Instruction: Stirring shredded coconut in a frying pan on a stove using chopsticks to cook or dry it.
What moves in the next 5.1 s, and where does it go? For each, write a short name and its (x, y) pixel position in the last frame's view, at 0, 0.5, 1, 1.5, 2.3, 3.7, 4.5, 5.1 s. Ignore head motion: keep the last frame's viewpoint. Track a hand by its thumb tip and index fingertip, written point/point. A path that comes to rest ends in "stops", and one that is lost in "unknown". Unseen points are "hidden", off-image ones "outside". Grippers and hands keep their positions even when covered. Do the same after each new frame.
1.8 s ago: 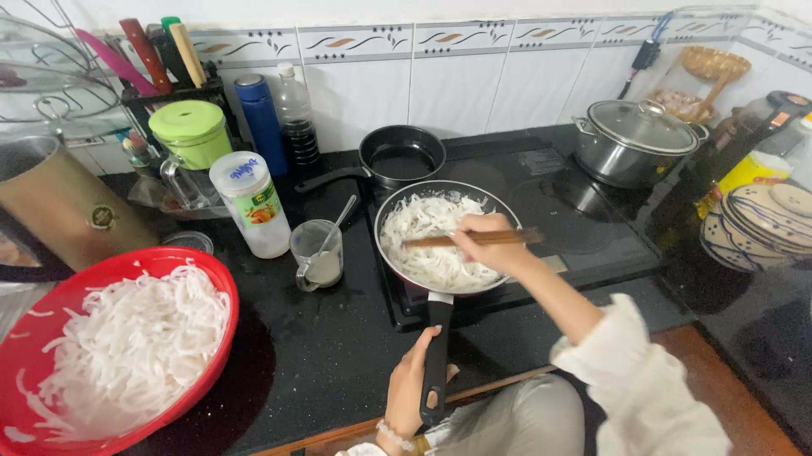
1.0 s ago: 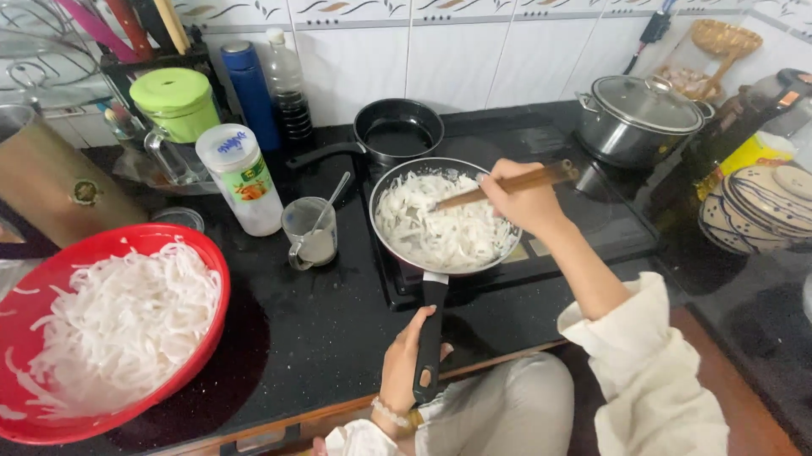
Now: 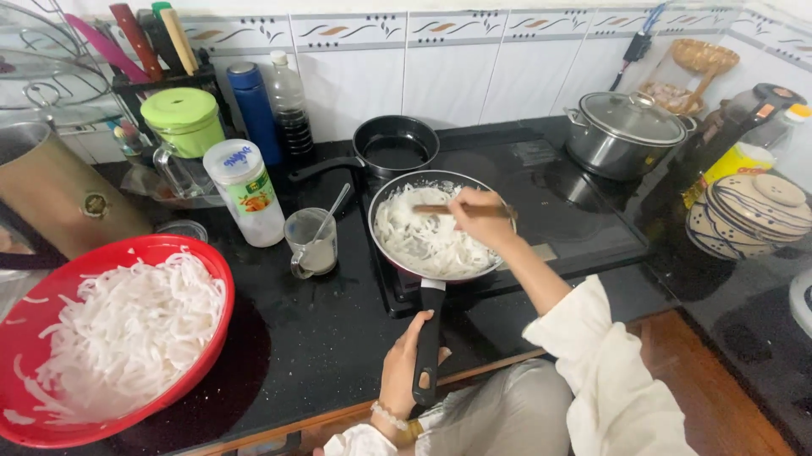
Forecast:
pair of long wooden chopsticks: (462, 210) (526, 214) (518, 226) (507, 224) (500, 230) (502, 224) (552, 238) (519, 244)
right hand: (453, 205)/(456, 217) (512, 206)/(519, 221) (499, 220)/(507, 234) (491, 216)/(496, 229) (489, 221)/(493, 230) (487, 219)/(488, 228) (533, 225)/(535, 238) (502, 236)/(506, 249)

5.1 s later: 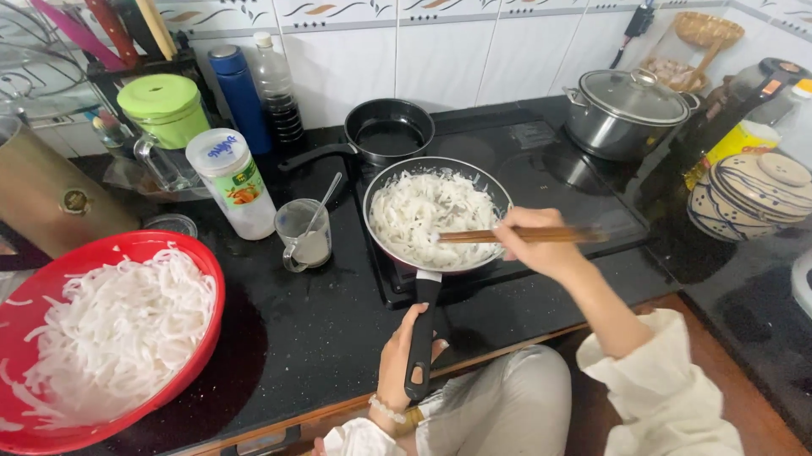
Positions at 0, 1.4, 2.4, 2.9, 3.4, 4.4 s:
pair of long wooden chopsticks: (518, 236) (536, 172) (472, 197) (438, 162) (517, 156) (462, 182)
left hand: (443, 348)/(426, 309) (446, 354)/(425, 312) (452, 368)/(432, 364) (454, 366)/(434, 363) (456, 365)/(432, 362) (463, 367)/(437, 361)
right hand: (499, 228)/(504, 241) (520, 169)/(531, 182) (456, 196)/(458, 207) (428, 160)/(436, 171) (505, 158)/(510, 172) (448, 179)/(454, 191)

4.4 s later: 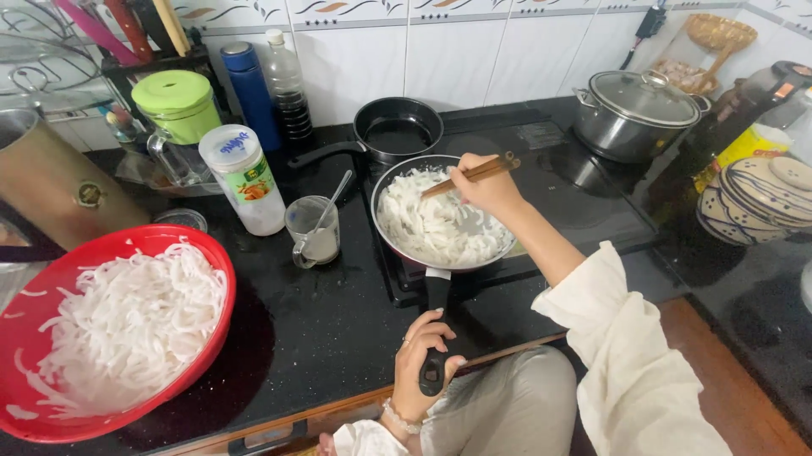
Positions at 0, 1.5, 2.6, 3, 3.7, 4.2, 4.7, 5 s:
pair of long wooden chopsticks: (469, 176) (553, 169) (523, 161) (522, 189) (550, 189) (500, 204) (577, 198) (531, 199)
right hand: (455, 172)/(462, 185) (530, 174)/(539, 187) (508, 162)/(511, 175) (501, 191)/(506, 202) (531, 185)/(535, 198) (489, 199)/(493, 209) (549, 203)/(554, 214) (511, 200)/(514, 209)

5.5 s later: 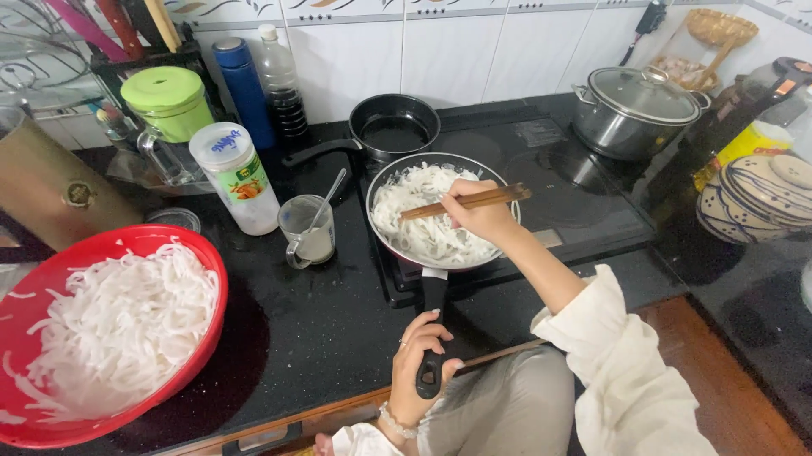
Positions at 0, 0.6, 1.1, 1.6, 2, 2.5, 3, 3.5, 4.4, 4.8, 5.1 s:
pair of long wooden chopsticks: (464, 203) (481, 154) (544, 140) (506, 203) (507, 191) (540, 214) (529, 214) (499, 230) (538, 238) (537, 235) (516, 215)
right hand: (447, 199)/(451, 210) (474, 156)/(477, 168) (527, 146)/(538, 157) (490, 200)/(489, 208) (494, 186)/(497, 196) (517, 211)/(517, 221) (512, 206)/(514, 219) (486, 223)/(486, 224) (518, 235)/(513, 233) (527, 229)/(520, 224) (512, 214)/(512, 217)

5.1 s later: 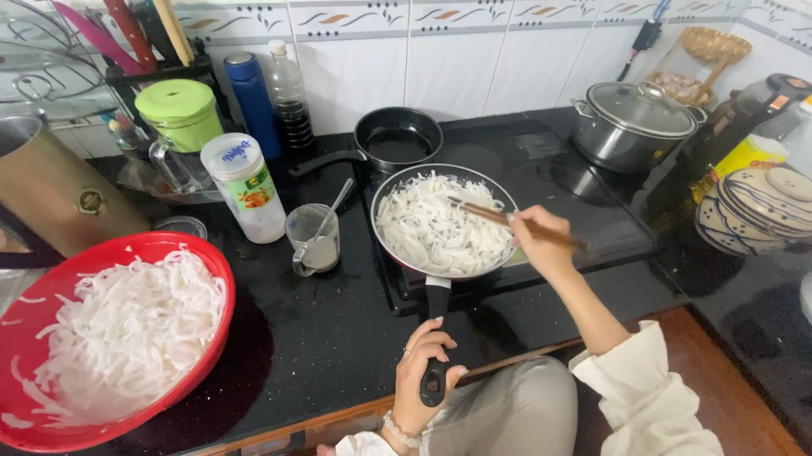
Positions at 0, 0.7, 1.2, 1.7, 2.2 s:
pair of long wooden chopsticks: (518, 224) (520, 228) (497, 207) (541, 212) (555, 225)
right hand: (514, 223)/(514, 225) (514, 223)/(513, 229) (491, 205)/(491, 207) (531, 207)/(531, 212) (544, 220)/(545, 228)

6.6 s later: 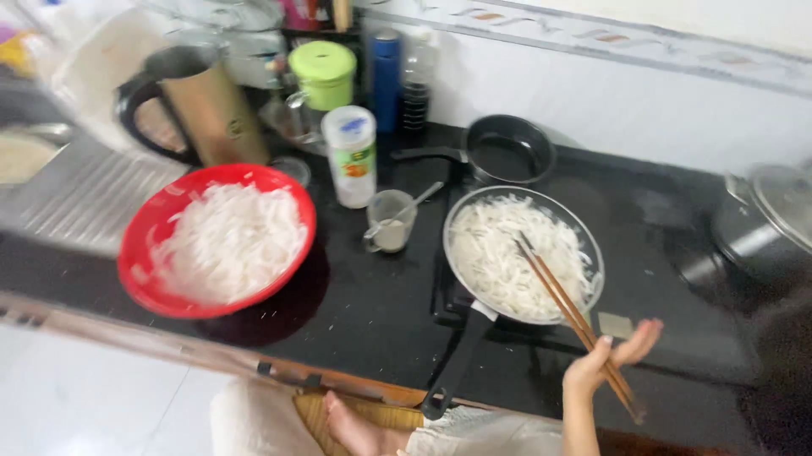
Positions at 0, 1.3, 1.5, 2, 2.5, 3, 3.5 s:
pair of long wooden chopsticks: (579, 324) (573, 323) (567, 340) (578, 348) (604, 336) (596, 332) (579, 314)
right hand: (604, 336)/(644, 317) (532, 367)/(623, 375) (529, 390)/(612, 379) (530, 390)/(629, 392) (539, 379)/(632, 388) (549, 386)/(631, 404) (446, 455)/outside

